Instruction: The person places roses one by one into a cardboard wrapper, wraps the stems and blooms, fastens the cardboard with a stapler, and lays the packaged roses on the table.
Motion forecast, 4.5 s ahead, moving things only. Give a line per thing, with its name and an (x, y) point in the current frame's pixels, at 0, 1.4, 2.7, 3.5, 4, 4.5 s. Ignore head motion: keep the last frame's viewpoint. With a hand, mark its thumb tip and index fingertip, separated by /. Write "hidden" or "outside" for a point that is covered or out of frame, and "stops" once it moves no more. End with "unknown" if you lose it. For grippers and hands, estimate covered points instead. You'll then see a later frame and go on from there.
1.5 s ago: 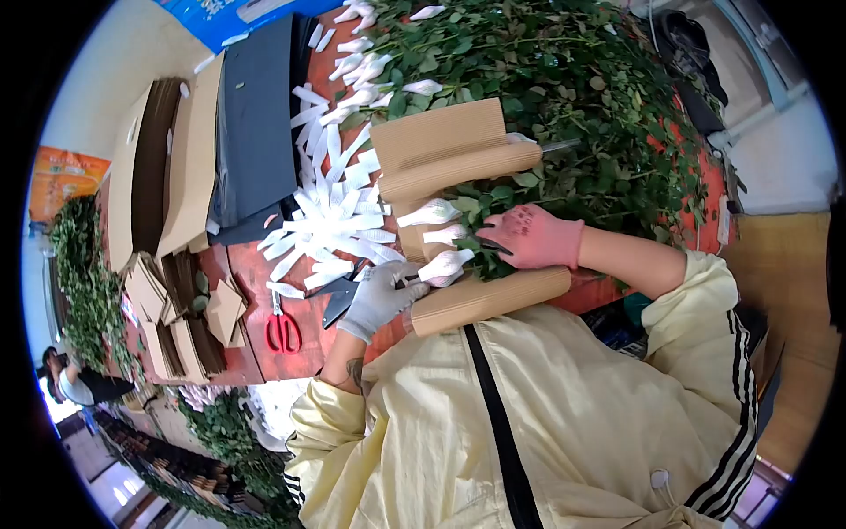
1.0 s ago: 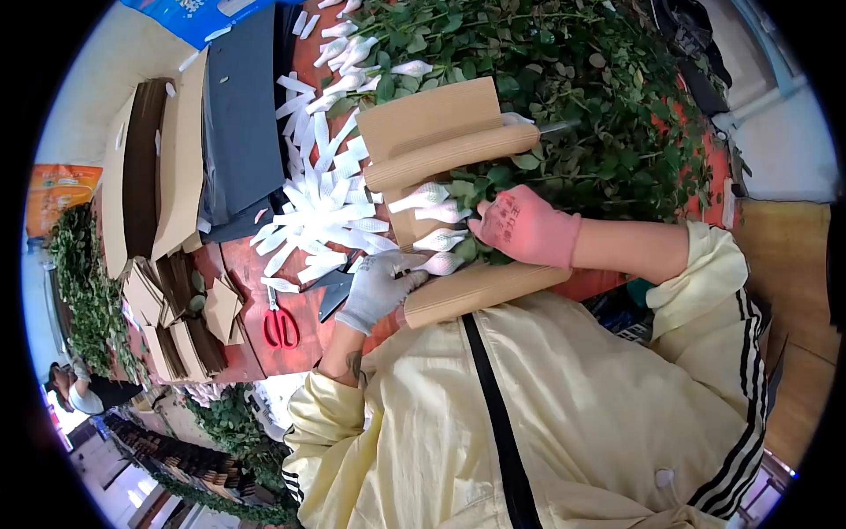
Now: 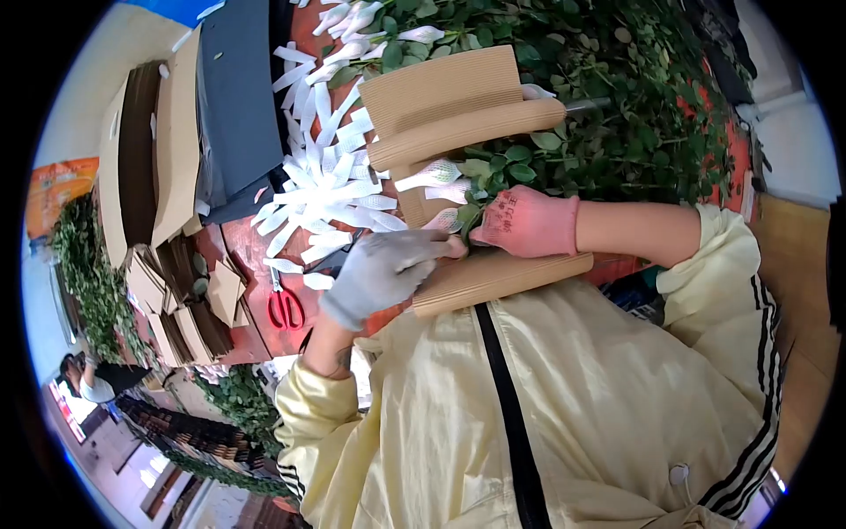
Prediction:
pink rose with leafy stem: (453, 246) (543, 261) (486, 272) (446, 250) (446, 250) (452, 244)
black stapler: (329, 263) hidden hidden hidden (352, 259) (337, 269)
left hand: (423, 256)/(437, 244) (450, 248)/(461, 232) (372, 288)/(370, 281) (397, 259)/(398, 235) (338, 281)/(337, 264) (439, 270)/(451, 255)
right hand: (501, 239)/(497, 233) (567, 262)/(539, 234) (532, 262)/(512, 239) (494, 238)/(467, 219) (498, 240)/(481, 229) (489, 242)/(466, 209)

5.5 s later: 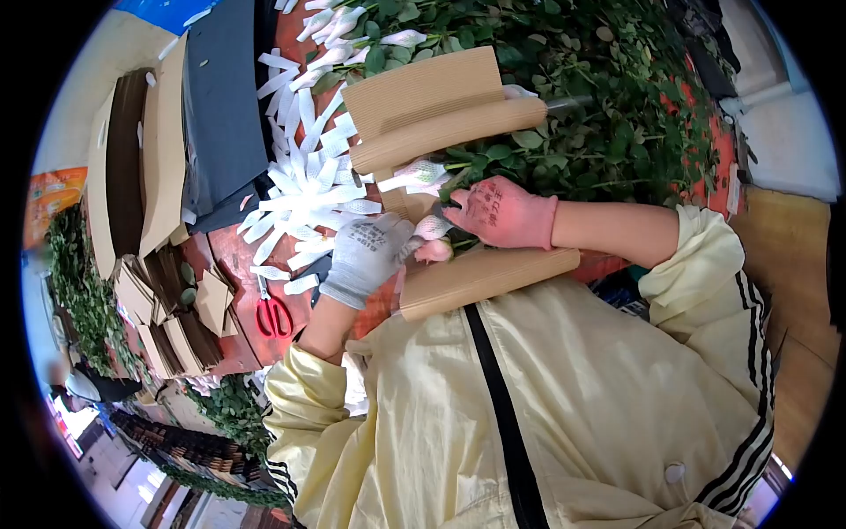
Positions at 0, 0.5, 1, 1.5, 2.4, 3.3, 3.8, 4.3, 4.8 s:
pink rose with leafy stem: (429, 186) (429, 186) (429, 186) (429, 186) (429, 186) (412, 209) stops
left hand: (414, 239)/(406, 228) (319, 244)/(318, 226) (410, 204)/(403, 203) (414, 212)/(395, 207) (427, 249)/(428, 233) (417, 252)/(414, 251) (395, 221)/(391, 206) (307, 248)/(301, 236) (388, 220)/(385, 203)
right hand: (477, 229)/(450, 209) (472, 222)/(454, 212) (472, 221)/(450, 209) (470, 224)/(451, 210) (473, 228)/(459, 214) (442, 217)/(424, 185) (460, 213)/(434, 194) (464, 207)/(453, 196) (455, 203)/(450, 193)

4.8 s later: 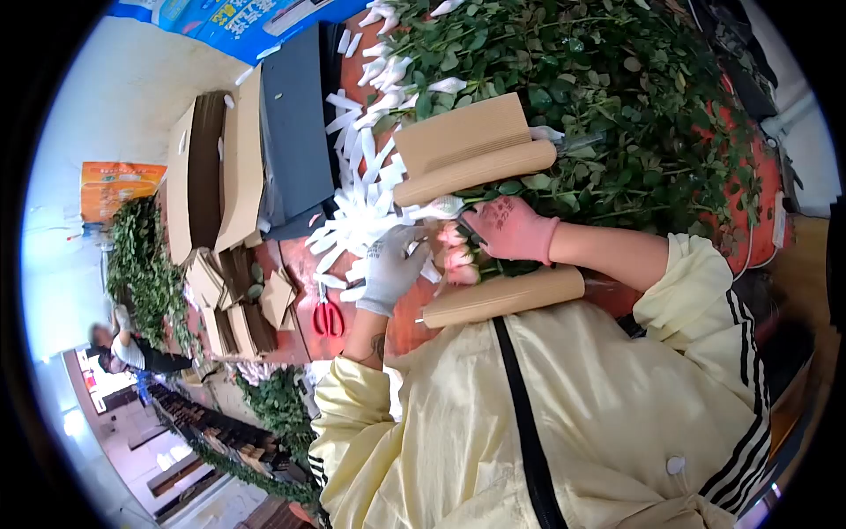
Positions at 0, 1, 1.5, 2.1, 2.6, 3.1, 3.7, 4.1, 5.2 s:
pink rose with leafy stem: (452, 234) (454, 229) (455, 231) (454, 232) (455, 233) (459, 234) (461, 234) (470, 230) (483, 252)
left hand: (424, 245)/(424, 231) (443, 234)/(447, 244) (358, 331)/(362, 320) (447, 239)/(442, 222) (448, 241)/(446, 226) (377, 291)/(378, 285) (455, 243)/(446, 249) (458, 248)/(452, 239) (473, 268)/(473, 218)
right hand: (484, 235)/(480, 226) (486, 237)/(477, 213) (484, 234)/(475, 211) (482, 231)/(477, 213) (482, 232)/(475, 215) (487, 235)/(475, 211) (489, 236)/(474, 211) (491, 234)/(477, 212) (505, 252)/(486, 224)

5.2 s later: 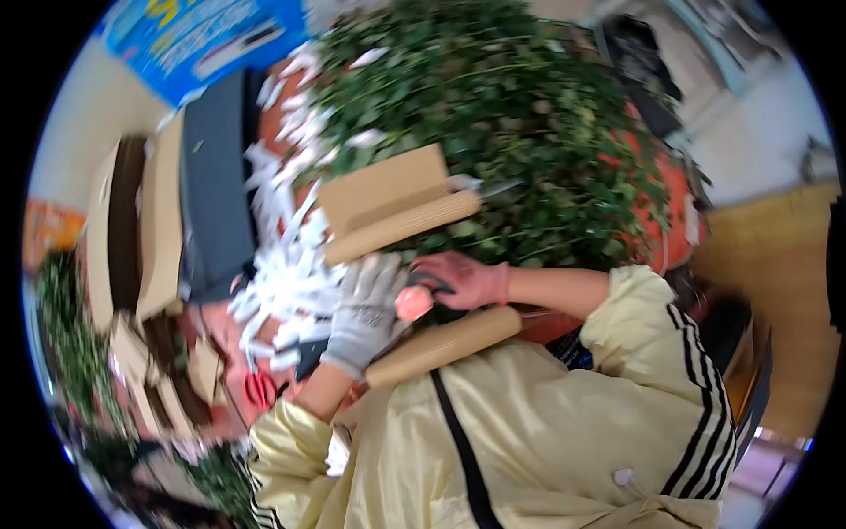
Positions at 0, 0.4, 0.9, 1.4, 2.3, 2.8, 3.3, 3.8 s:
pink rose with leafy stem: (414, 303) (454, 260) (793, 156) (815, 324) hidden hidden hidden hidden
pink rose with leafy stem: (369, 264) (369, 264) (369, 264) (369, 264) (369, 264) (369, 264) (384, 291) (378, 282)
pink rose with leafy stem: hidden hidden hidden hidden hidden hidden (381, 281) (373, 261)
white mesh bud sleeve: (363, 267) (363, 267) (363, 267) (363, 267) (363, 267) (363, 267) (379, 295) (373, 284)
left hand: (406, 320)/(401, 271) (405, 316)/(406, 281) (409, 316)/(409, 282) (400, 312)/(401, 275) (392, 371)/(391, 353) (395, 329)/(393, 306) (400, 332)/(396, 317) (398, 332)/(398, 315)
right hand: (435, 300)/(414, 275) (474, 266)/(465, 230) (773, 152)/(767, 145) unknown

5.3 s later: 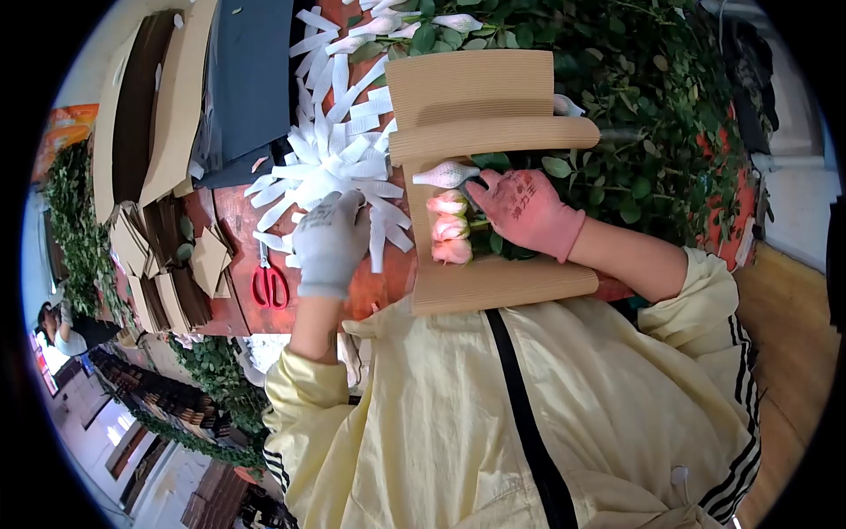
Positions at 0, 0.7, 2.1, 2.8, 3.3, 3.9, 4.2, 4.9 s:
left hand: (365, 209)/(355, 210) (427, 215)/(449, 205) (422, 233)/(423, 209) (438, 239)/(447, 219) (403, 192)/(410, 172) (453, 222)/(457, 190) (448, 211)/(449, 189) (450, 206)/(450, 190)
right hand: (493, 207)/(485, 192) (488, 229)/(487, 221) (492, 215)/(469, 192) (480, 199)/(465, 171) (482, 190)/(473, 175) (482, 195)/(471, 178) (483, 83)/(465, 59) unknown

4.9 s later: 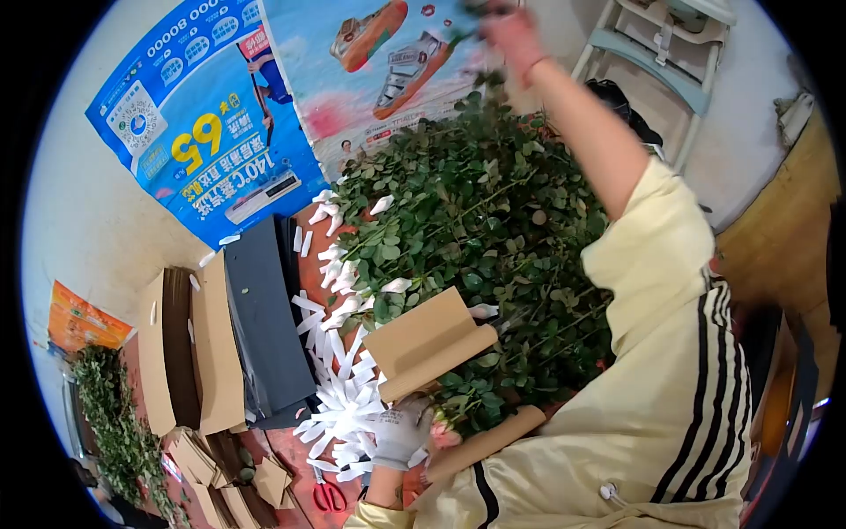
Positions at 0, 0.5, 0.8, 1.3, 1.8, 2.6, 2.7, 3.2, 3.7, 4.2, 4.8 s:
pink rose with leafy stem: (473, 16) (538, 246) (437, 401) (486, 315) (539, 366) (462, 396) (428, 415) (408, 402) (414, 397) stops
white mesh bud sleeve: hidden (516, 260) (441, 392) (294, 430) hidden hidden hidden hidden hidden hidden hidden
left hand: (430, 412)/(428, 402) (468, 424)/(421, 371) (437, 425)/(420, 400) (282, 457)/(249, 429) (539, 391)/(538, 345) (448, 432)/(434, 404) (452, 432)/(435, 406) (455, 431)/(435, 406) (455, 435)/(435, 407) (407, 418)/(421, 408) (428, 420)/(429, 409)
right hand: (483, 33)/(478, 10) (572, 206)/(573, 164) (471, 365)/(448, 358) (499, 301)/(480, 279) (527, 332)/(519, 311) (546, 357)/(530, 344) (498, 382)/(480, 377) (455, 391)/(432, 387) (453, 387)/(433, 383) (459, 413)/(451, 401) (465, 423)/(462, 413)

